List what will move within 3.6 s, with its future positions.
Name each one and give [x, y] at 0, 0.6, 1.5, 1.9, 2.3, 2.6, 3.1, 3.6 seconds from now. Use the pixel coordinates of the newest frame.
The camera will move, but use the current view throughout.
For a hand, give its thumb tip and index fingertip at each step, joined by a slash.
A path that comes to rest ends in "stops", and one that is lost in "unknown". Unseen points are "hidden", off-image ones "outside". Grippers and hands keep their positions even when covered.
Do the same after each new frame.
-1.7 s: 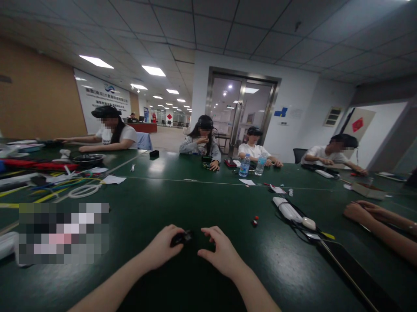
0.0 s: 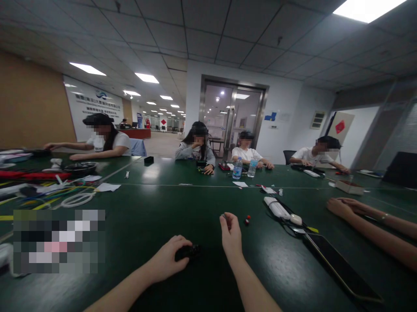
tiny dark earbud: [224, 216] [218, 218] [213, 222] [214, 223] [218, 224] hidden hidden hidden
left hand: [188, 260]/[194, 249] [188, 259]/[194, 248] [183, 256]/[192, 243] [182, 258]/[191, 241] stops
right hand: [223, 217]/[223, 215] [218, 219]/[218, 217] [215, 225]/[216, 219] [216, 223]/[218, 220] [218, 224]/[220, 222] [199, 241]/[198, 233] [191, 256]/[186, 247] [189, 258]/[186, 247]

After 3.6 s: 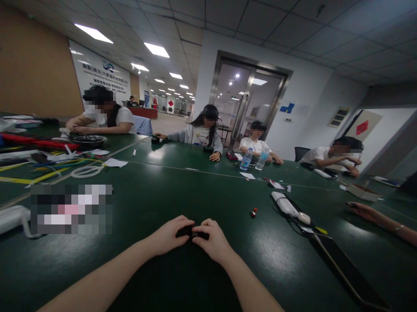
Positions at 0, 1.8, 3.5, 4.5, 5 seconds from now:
small black case: [188, 231] [117, 196] stops
left hand: [187, 238]/[196, 224] [116, 195]/[114, 193] [116, 196]/[109, 192] unknown
right hand: [194, 241]/[191, 231] [211, 225]/[207, 221] stops

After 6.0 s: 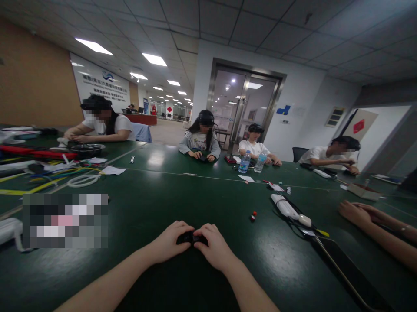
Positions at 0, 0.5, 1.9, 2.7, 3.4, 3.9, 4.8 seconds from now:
right hand: [196, 245]/[192, 238] [226, 213]/[227, 208] [224, 214]/[223, 209] [224, 214]/[222, 210] [222, 215]/[221, 211] [222, 216]/[221, 213] [193, 246]/[192, 242]

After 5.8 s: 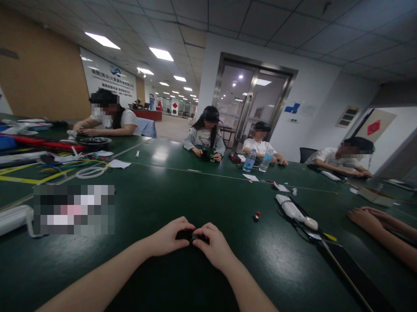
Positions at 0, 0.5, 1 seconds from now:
small black case: [187, 235] [186, 224] [125, 198]
left hand: [190, 243]/[198, 232] [180, 234]/[191, 230] [126, 198]/[126, 195]
right hand: [196, 242]/[192, 237] [206, 238]/[205, 224] [210, 234]/[207, 227]

